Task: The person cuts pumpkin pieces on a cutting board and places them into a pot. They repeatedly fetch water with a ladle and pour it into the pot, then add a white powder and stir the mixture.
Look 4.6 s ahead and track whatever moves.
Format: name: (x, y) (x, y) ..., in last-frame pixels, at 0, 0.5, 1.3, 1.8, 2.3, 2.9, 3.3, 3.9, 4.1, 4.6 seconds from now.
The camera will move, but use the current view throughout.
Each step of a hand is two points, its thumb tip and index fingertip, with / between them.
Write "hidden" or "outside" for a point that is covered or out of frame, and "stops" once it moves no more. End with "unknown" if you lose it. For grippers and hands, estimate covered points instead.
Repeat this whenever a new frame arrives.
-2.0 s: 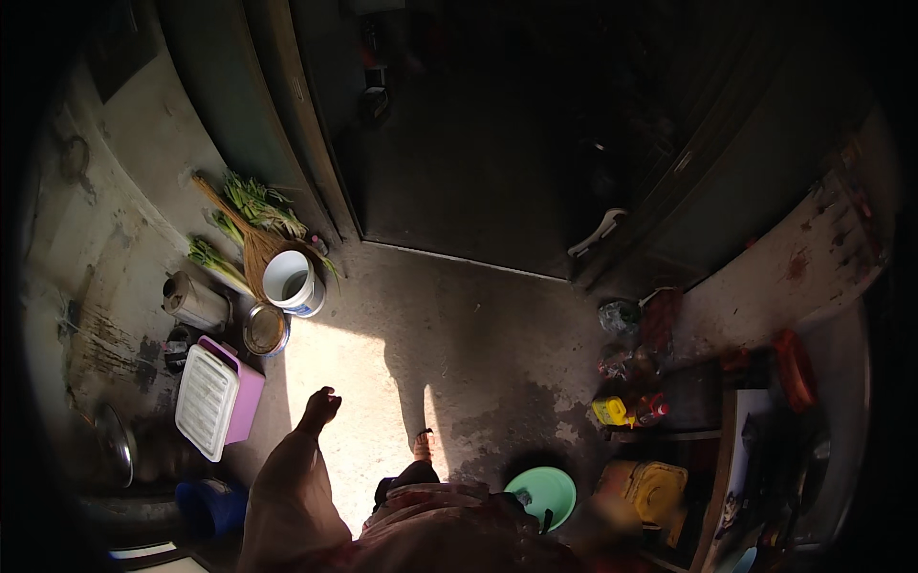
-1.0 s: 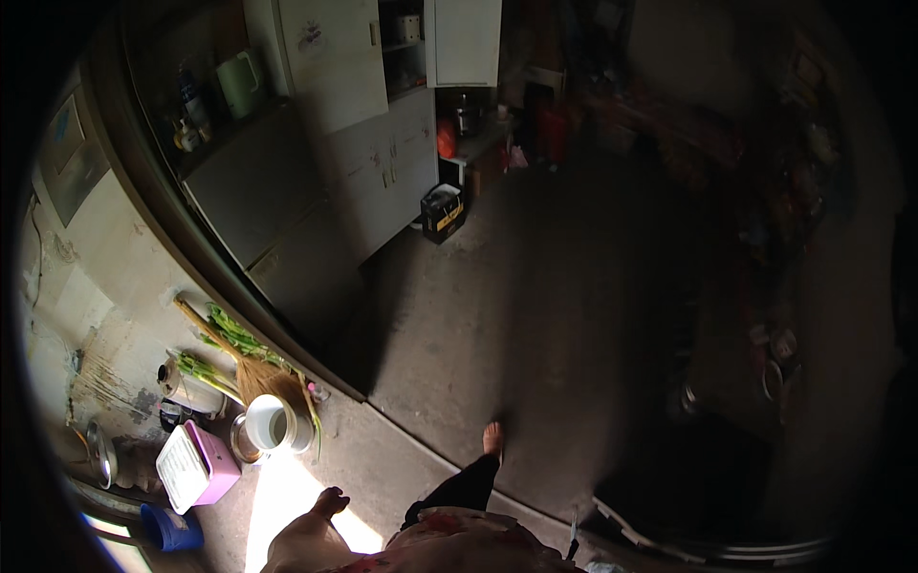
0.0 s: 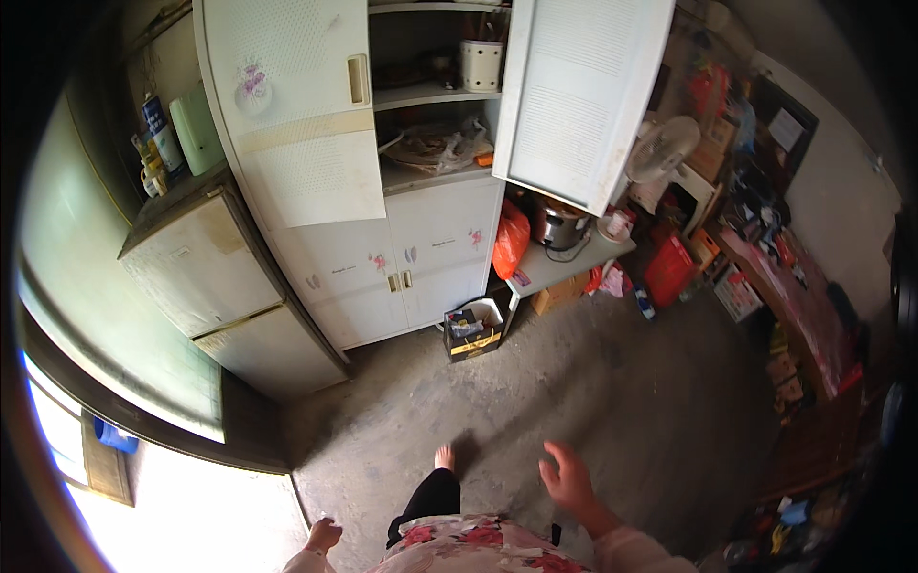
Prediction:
steel ladle with black handle: hidden (442, 77) (451, 68) (542, 130) (715, 213) (716, 280) (720, 226) (713, 199) (683, 214) (608, 233)
left hand: (340, 527)/(335, 522) (360, 393)/(359, 391) (390, 411)/(386, 409) (397, 388)/(396, 389) (458, 381)/(455, 379) (559, 325)/(554, 322) (604, 299)/(599, 294) (629, 348)/(619, 350) (605, 345)/(594, 348) (615, 317)/(606, 319)
right hand: (543, 464)/(550, 445) (457, 82)/(462, 79) (457, 89)/(457, 93) (550, 176)/(550, 170) (692, 241)/(697, 231) (713, 291)/(706, 296) (723, 243)/(719, 248) (702, 200)/(699, 205) (673, 202)/(668, 201) (602, 233)/(600, 234)

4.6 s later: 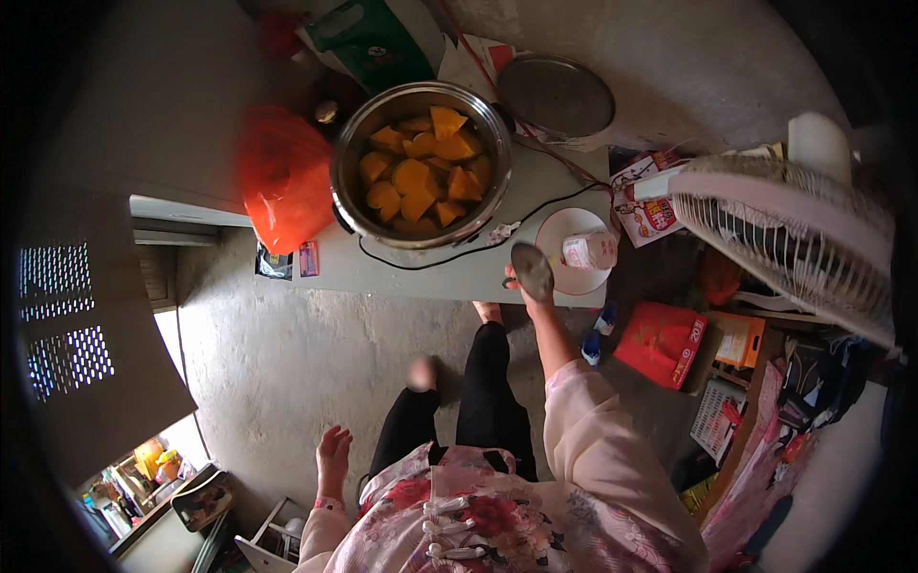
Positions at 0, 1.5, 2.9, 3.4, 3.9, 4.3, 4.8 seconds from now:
steel ladle with black handle: (531, 272) (470, 246) (495, 71) (488, 76) (598, 120) (561, 165) (567, 173)
round steel pot lid with black knob: (555, 95) (396, 209) (410, 155) stops
white flour bag with red print: (552, 136) (552, 136) (521, 90) (521, 79) (570, 23) (588, 43) (563, 85)
left hand: (347, 444)/(341, 432) (358, 448)/(349, 435) (376, 416)/(366, 399) (374, 412)/(364, 397) (407, 251)/(403, 209) (572, 20)/outside (529, 51)/(501, 29)
right hand: (515, 266)/(514, 262) (473, 206)/(458, 187) (492, 76)/(496, 80) (488, 80)/(495, 85) (591, 135)/(595, 141) (565, 182)/(570, 178) (574, 189)/(581, 177)

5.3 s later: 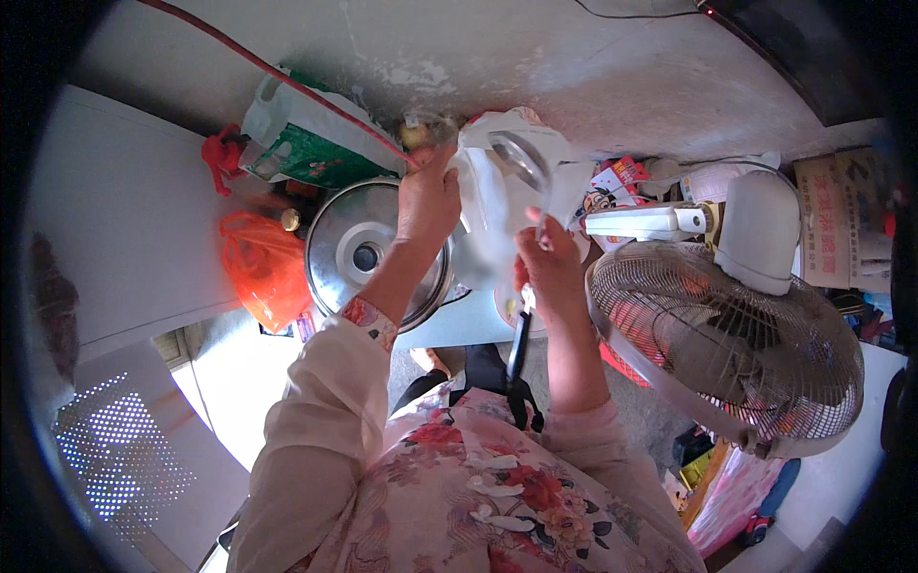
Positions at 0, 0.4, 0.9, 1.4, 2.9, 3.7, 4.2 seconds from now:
steel ladle with black handle: (539, 229) (518, 217) (523, 188) hidden (496, 169) (516, 177) (517, 172)
white flour bag with red print: (514, 186) (525, 196) (533, 192) (520, 176) (518, 176) (521, 180) (522, 184)
left hand: (451, 172)/(451, 151) (459, 190)/(463, 168) (474, 167)/(482, 156) (462, 183)/(472, 177) (444, 173)/(450, 166) (449, 166)/(456, 158) (450, 175)/(456, 168)
right hand: (521, 241)/(519, 228) (509, 229)/(510, 231) (509, 210)/(509, 209) (498, 175)/(508, 182) (493, 177)/(498, 179) (514, 204)/(516, 208) (507, 193)/(510, 196)

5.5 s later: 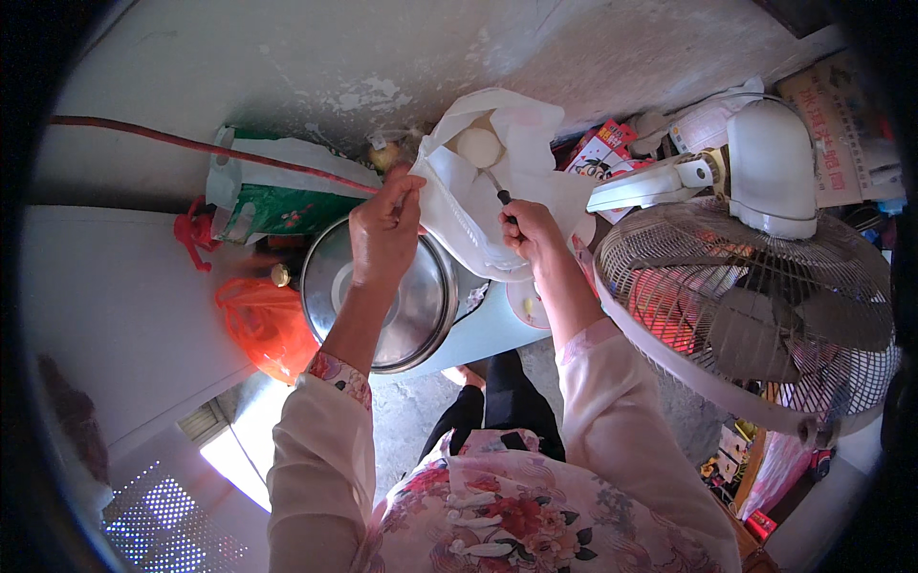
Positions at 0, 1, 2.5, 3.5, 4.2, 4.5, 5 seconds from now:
steel ladle with black handle: (493, 179) (491, 159) (523, 278) (553, 485) outside outside outside
left hand: (416, 196)/(422, 186) (427, 194)/(436, 185) (414, 222)/(420, 214) (431, 509)/(427, 502) outside outside outside
right hand: (503, 210)/(506, 215) (486, 175)/(490, 175) (557, 343)/(548, 329) (612, 514)/(598, 487) outside outside outside/(264, 570)

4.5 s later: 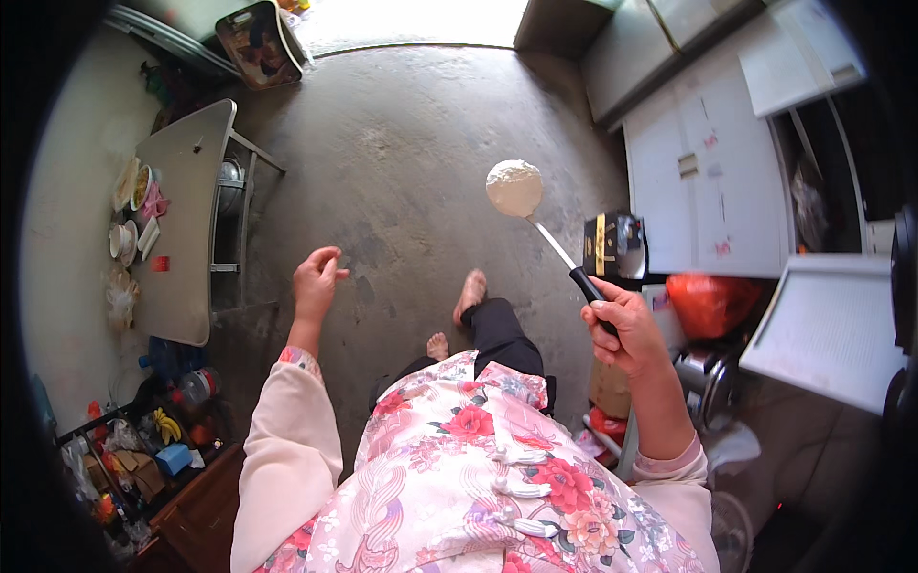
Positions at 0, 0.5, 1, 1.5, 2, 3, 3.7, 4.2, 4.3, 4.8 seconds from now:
steel ladle with black handle: (552, 242) (496, 25) outside outside outside outside outside outside outside outside
left hand: (330, 260)/(335, 253) (297, 224)/(297, 223) (335, 37)/(336, 39) outside outside outside outside outside outside outside
right hand: (597, 307)/(583, 278) (538, 41)/(524, 44) outside outside outside outside outside outside stops

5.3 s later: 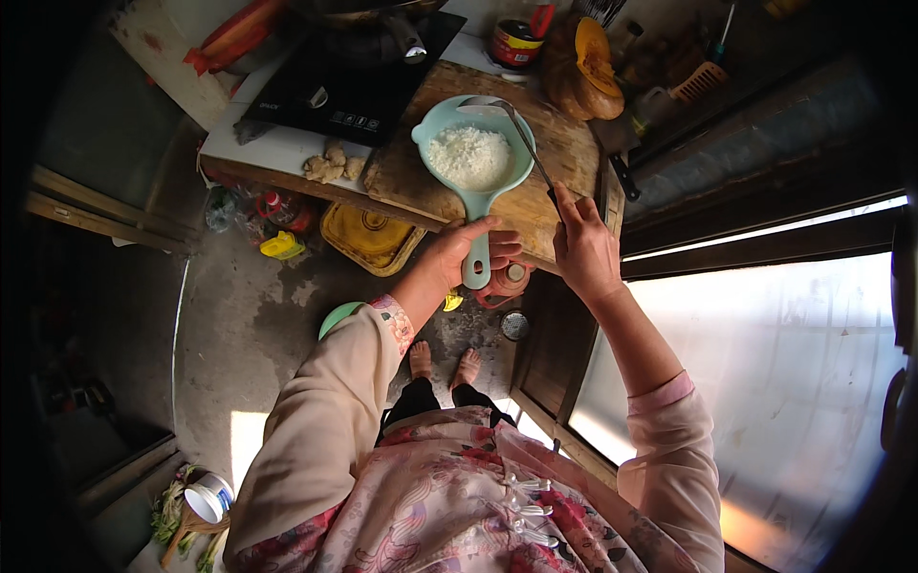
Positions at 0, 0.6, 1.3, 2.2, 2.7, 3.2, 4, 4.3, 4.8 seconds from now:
steel ladle with black handle: (529, 146) (524, 179) (483, 308) (402, 407) (350, 400) (366, 422) (380, 436) (361, 421) (380, 420)
light teal plastic water scoop: (475, 149) (455, 167) (427, 276) (345, 373) (316, 396) (322, 393) (328, 395) (317, 398) (335, 402)
left hand: (492, 215)/(499, 223) (479, 245)/(482, 255) (458, 363)/(464, 367) (402, 443)/(405, 442) (367, 461)/(374, 462) (373, 464)/(378, 463) (381, 466)/(388, 467) (370, 467)/(379, 469) (383, 474)/(388, 474)
right hand: (565, 229)/(563, 189) (574, 249)/(561, 227) (550, 347)/(528, 326) (472, 442)/(453, 415) (444, 464)/(410, 441) (433, 476)/(416, 442) (445, 482)/(428, 454) (456, 498)/(431, 469) (436, 471)/(422, 437)

